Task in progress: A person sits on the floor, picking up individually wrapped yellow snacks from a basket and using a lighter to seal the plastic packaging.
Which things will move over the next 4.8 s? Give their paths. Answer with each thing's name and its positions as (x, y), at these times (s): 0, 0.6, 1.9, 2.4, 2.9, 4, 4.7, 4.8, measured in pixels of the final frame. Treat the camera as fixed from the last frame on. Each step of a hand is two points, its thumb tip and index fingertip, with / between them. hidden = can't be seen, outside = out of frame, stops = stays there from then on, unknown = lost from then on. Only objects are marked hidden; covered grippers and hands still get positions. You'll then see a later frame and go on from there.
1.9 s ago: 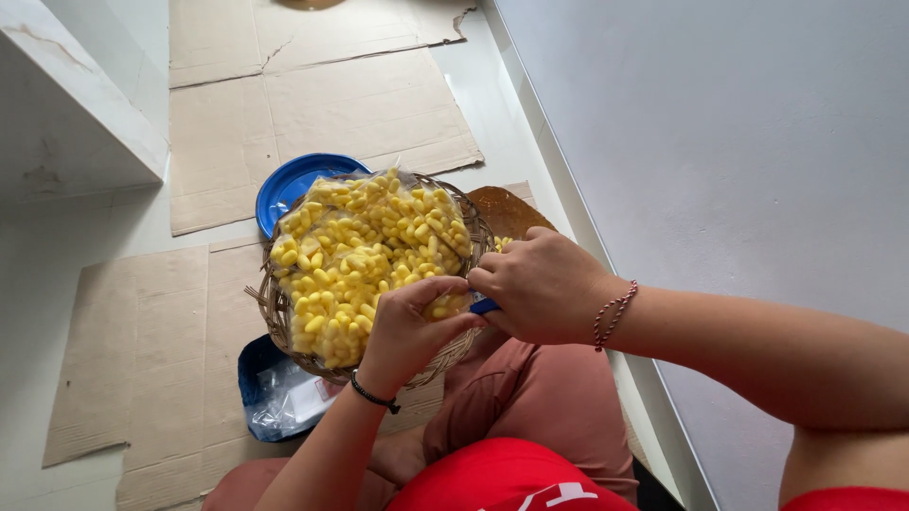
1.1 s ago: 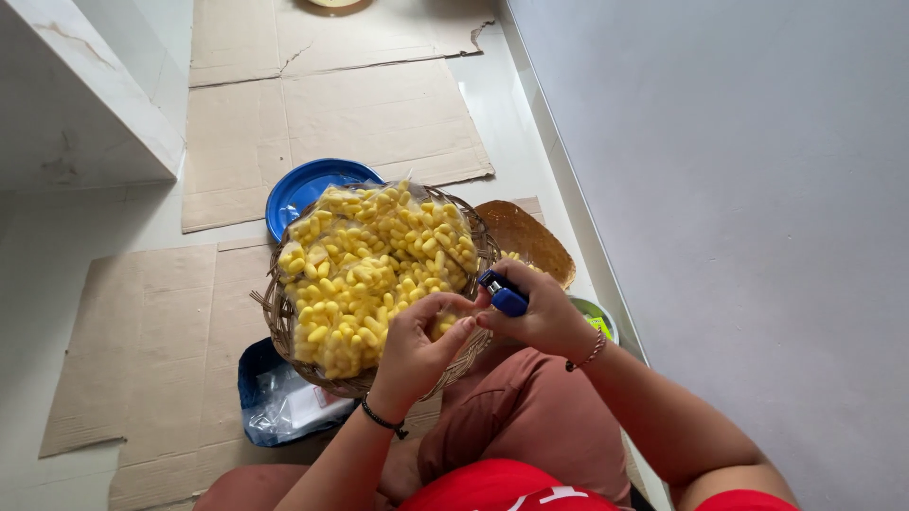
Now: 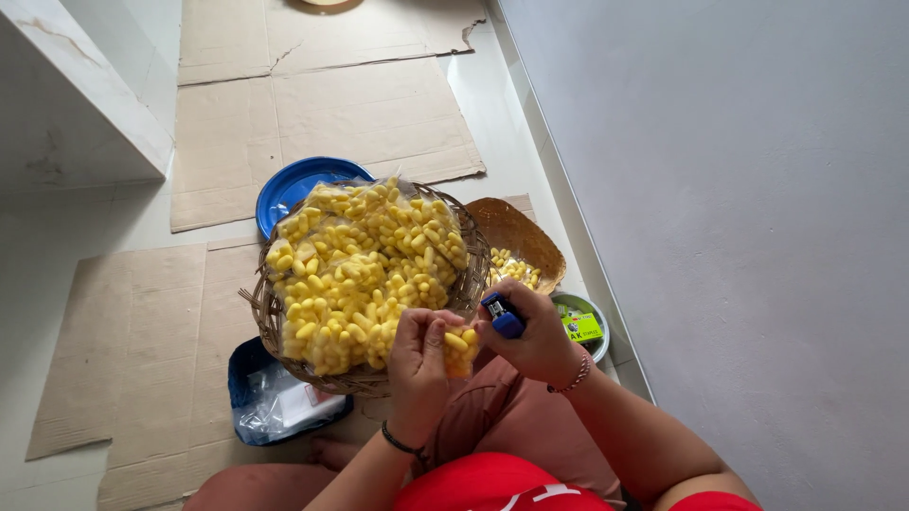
blue stapler: (503, 317) (502, 335) (513, 333) (514, 335) (496, 473) (579, 377) (568, 278) (546, 276)
small clear packet of yellow snacks: (459, 349) (463, 366) (467, 369) (459, 370) (446, 350) (448, 341) (473, 275) (474, 275)
left hand: (443, 324)/(452, 325) (464, 344)/(464, 340) (471, 349)/(476, 342) (458, 352)/(463, 346) (439, 346)/(445, 343) (447, 327)/(446, 322) (474, 260)/(472, 257) (476, 260)/(478, 260)
right hand: (480, 330)/(485, 310) (480, 344)/(483, 326) (487, 349)/(492, 326) (483, 354)/(492, 326) (448, 403)/(491, 420) (570, 390)/(566, 359) (542, 311)/(554, 260) (522, 308)/(532, 256)

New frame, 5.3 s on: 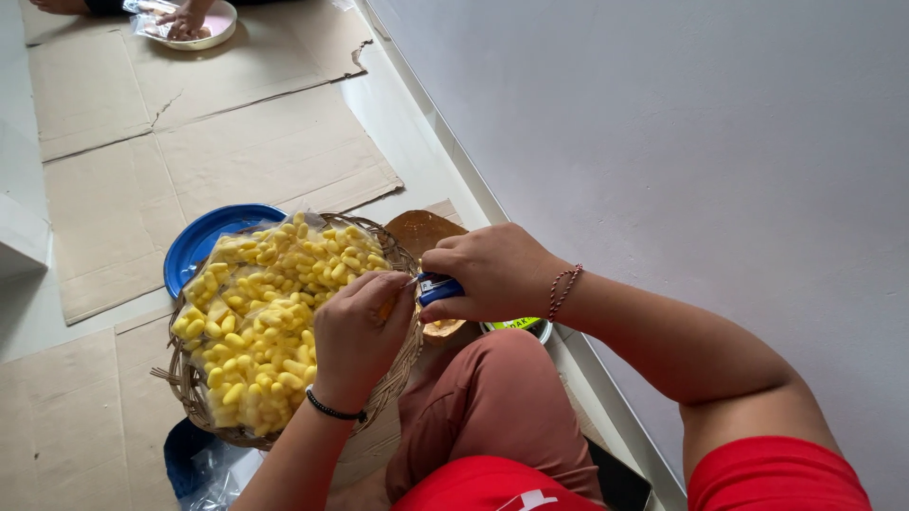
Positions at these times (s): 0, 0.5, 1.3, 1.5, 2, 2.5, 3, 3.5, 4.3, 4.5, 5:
blue stapler: (439, 287) (443, 289) (440, 300) (440, 298) (466, 269) (468, 290) (467, 299) (463, 310) (456, 316) (449, 326) (430, 339)
small clear packet of yellow snacks: (389, 305) (392, 310) (401, 315) (402, 317) (403, 311) (422, 334) (424, 326) (429, 327) (423, 326) (420, 336) (414, 354)
left hand: (410, 283)/(412, 283) (414, 292)/(416, 289) (445, 336)/(420, 286) (441, 334)/(421, 294) (414, 321)/(412, 273) (432, 307)/(437, 303) (426, 310)/(427, 306) (435, 313)/(436, 307) (437, 336)/(431, 308) (450, 351)/(427, 310) (440, 361)/(425, 324)
right hand: (427, 319)/(427, 273) (427, 316)/(432, 277) (433, 321)/(435, 285) (431, 321)/(436, 288) (448, 319)/(445, 262) (435, 314)/(438, 292) (441, 343)/(444, 285) (451, 342)/(443, 293) (448, 339)/(441, 303) (445, 350)/(438, 312) (435, 349)/(438, 322)

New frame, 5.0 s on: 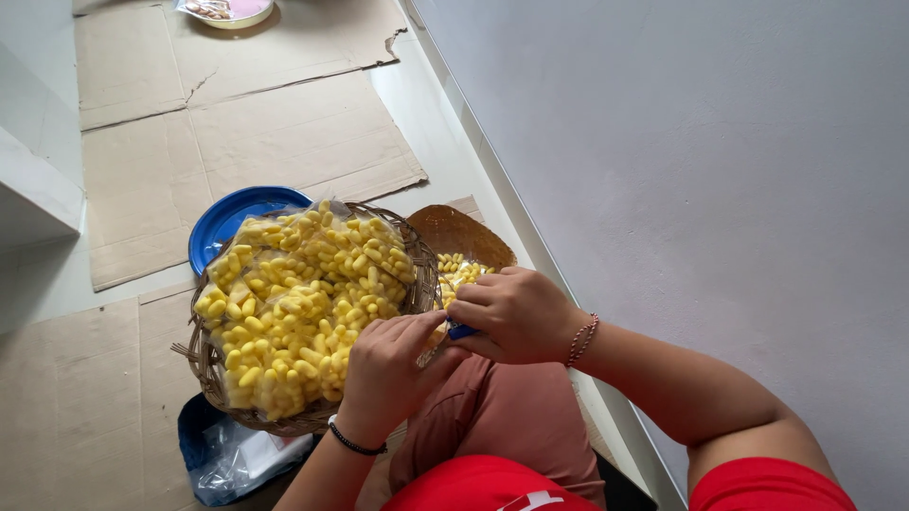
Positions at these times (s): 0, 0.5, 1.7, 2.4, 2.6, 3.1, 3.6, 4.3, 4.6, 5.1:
blue stapler: (460, 329) (419, 372) (365, 379) stops
small clear packet of yellow snacks: (433, 342) (369, 320) (402, 313) (402, 326) (398, 324) (397, 323) (415, 324) (412, 331) (404, 322) (388, 323)
left hand: (459, 351)/(446, 313) (366, 320)/(368, 295) (413, 325)/(392, 299) (409, 329)/(391, 304) (404, 330)/(387, 302) (402, 332)/(375, 299) (419, 339)/(403, 322) (397, 338)/(399, 318) (438, 357)/(391, 302) (412, 337)/(371, 281)
right hand: (454, 339)/(459, 313) (422, 387)/(399, 356) (408, 332)/(412, 311) (408, 321)/(402, 302) (403, 326)/(399, 303) (404, 330)/(400, 307) (398, 332)/(406, 316) (415, 363)/(419, 327) (399, 347)/(411, 315) (412, 338)/(412, 309)

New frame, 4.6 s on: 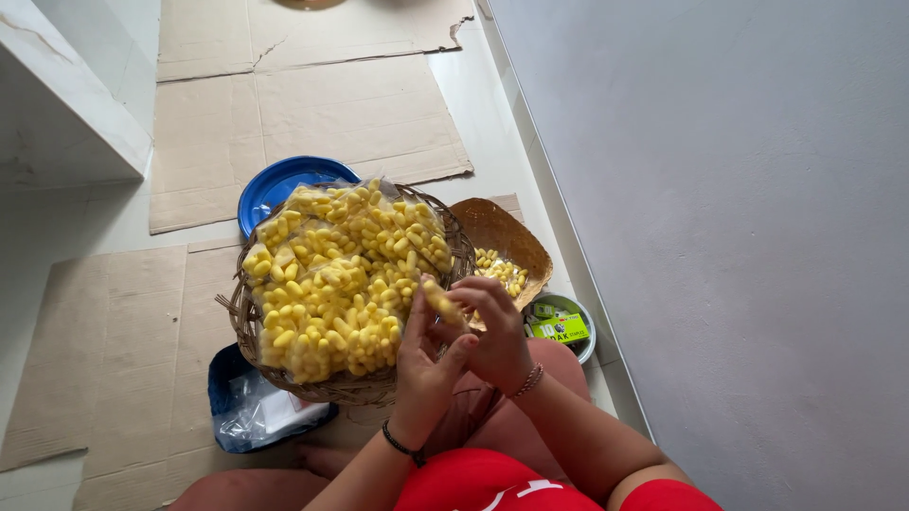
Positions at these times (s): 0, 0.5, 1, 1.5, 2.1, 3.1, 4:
small clear packet of yellow snacks: (442, 304) (425, 304) (444, 285) (428, 298) (440, 319) (502, 284) hidden
left hand: (470, 342)/(430, 283) (448, 319)/(415, 261) (446, 314)/(413, 282) (438, 306)/(426, 282) (418, 305)/(426, 296) (333, 330)/(332, 309) (359, 390)/(361, 379)
right hand: (434, 327)/(450, 297) (445, 322)/(448, 294) (448, 311)/(460, 287) (437, 324)/(445, 295) (433, 337)/(434, 308) (508, 294)/(511, 287) (410, 316)/(389, 316)

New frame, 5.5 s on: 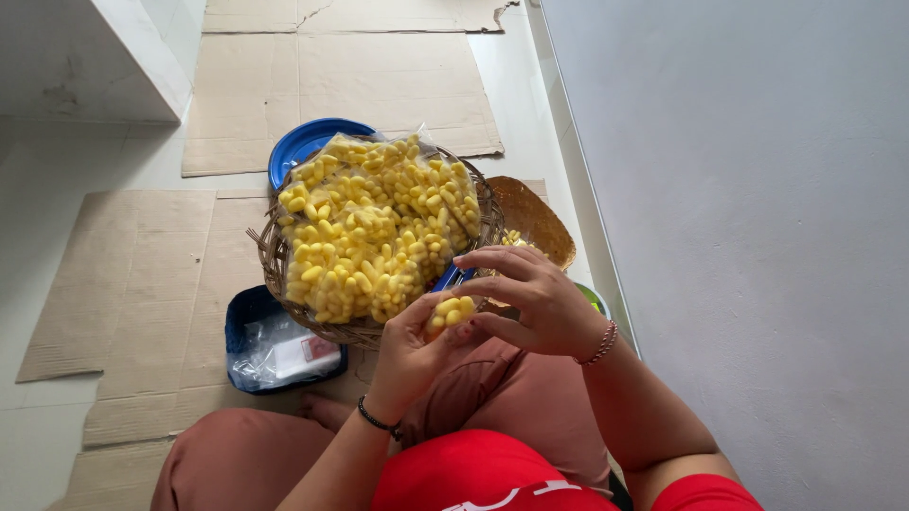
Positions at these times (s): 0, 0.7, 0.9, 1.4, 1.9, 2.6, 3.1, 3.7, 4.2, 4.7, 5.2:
small clear packet of yellow snacks: (452, 312) (460, 316) (461, 318) (457, 318) (451, 317) (449, 309) (447, 317) (445, 318) (451, 313) (441, 317) (421, 307)
left hand: (482, 331)/(474, 300) (469, 325)/(477, 312) (470, 329)/(477, 311) (472, 331)/(472, 304) (480, 326)/(476, 303) (472, 316)/(469, 299) (461, 318)/(456, 309) (460, 311)/(454, 307) (466, 323)/(465, 303) (455, 313)/(455, 304) (441, 302)/(434, 295)
right hand: (474, 318)/(464, 303) (462, 336)/(461, 312) (465, 336)/(462, 308) (464, 342)/(463, 318) (469, 341)/(463, 304) (470, 309)/(472, 300) (478, 316)/(480, 313) (479, 309)/(473, 305) (479, 305)/(478, 302) (480, 306)/(475, 304) (483, 282)/(469, 261)

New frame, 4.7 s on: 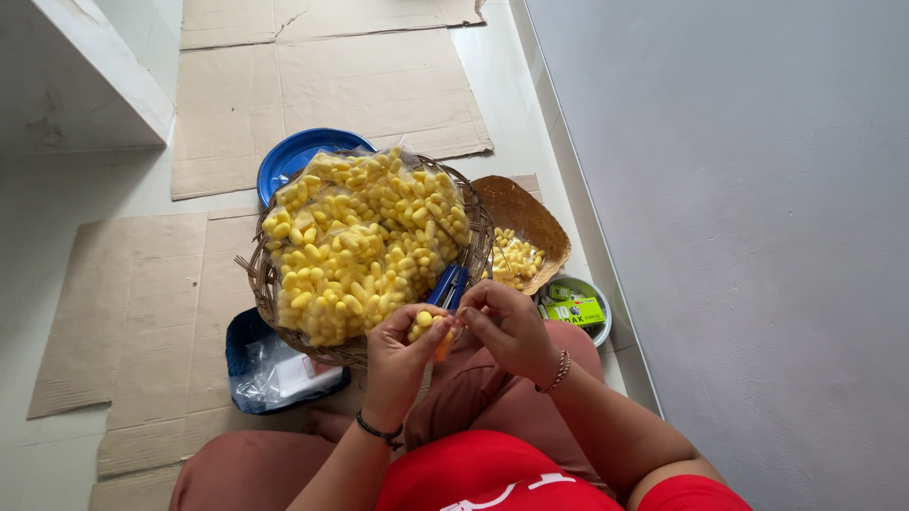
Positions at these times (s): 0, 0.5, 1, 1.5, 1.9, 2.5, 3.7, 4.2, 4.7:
blue stapler: (449, 288) (449, 288) (446, 308) (447, 312) (520, 277) (487, 340) (509, 293) (508, 300) (512, 302)
small clear packet of yellow snacks: (432, 331) (412, 321) (413, 313) (416, 306) (429, 312) (436, 331) (449, 318) (453, 324) (453, 336)
left hand: (446, 325)/(445, 316) (431, 314)/(424, 308) (431, 307)/(425, 301) (435, 315)/(432, 293) (448, 322)/(440, 295) (461, 336)/(461, 311) (474, 320)/(467, 306) (484, 327)/(476, 314) (465, 326)/(468, 319)
right hand: (470, 316)/(465, 315) (473, 292)/(457, 271) (453, 320)/(437, 287) (453, 310)/(447, 299) (540, 296)/(496, 267) (487, 380)/(455, 325) (480, 314)/(498, 292) (481, 316)/(495, 301) (486, 327)/(502, 305)

